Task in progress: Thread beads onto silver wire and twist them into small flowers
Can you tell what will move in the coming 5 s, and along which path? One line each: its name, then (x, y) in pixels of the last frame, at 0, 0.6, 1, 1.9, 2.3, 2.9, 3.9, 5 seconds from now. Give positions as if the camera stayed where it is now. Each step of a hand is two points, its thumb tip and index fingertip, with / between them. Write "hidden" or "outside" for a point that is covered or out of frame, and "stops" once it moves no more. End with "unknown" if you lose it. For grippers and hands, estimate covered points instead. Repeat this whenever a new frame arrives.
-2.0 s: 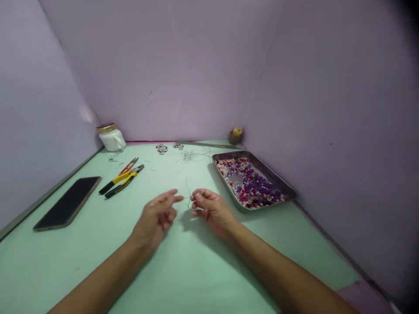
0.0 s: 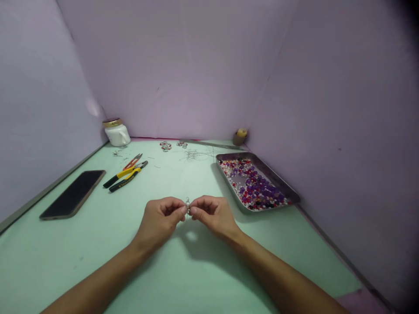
left hand: (188, 208)/(187, 215) (188, 213)/(188, 219) (188, 215)/(188, 219) (189, 215)/(188, 220) (188, 211)/(188, 215) (186, 212)/(186, 215) (189, 204)/(189, 208) (189, 205)/(191, 198)

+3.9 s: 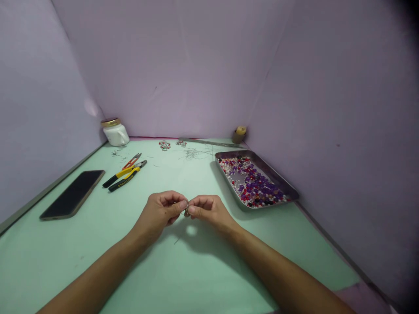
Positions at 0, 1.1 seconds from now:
left hand: (188, 202)/(188, 206) (188, 203)/(190, 196)

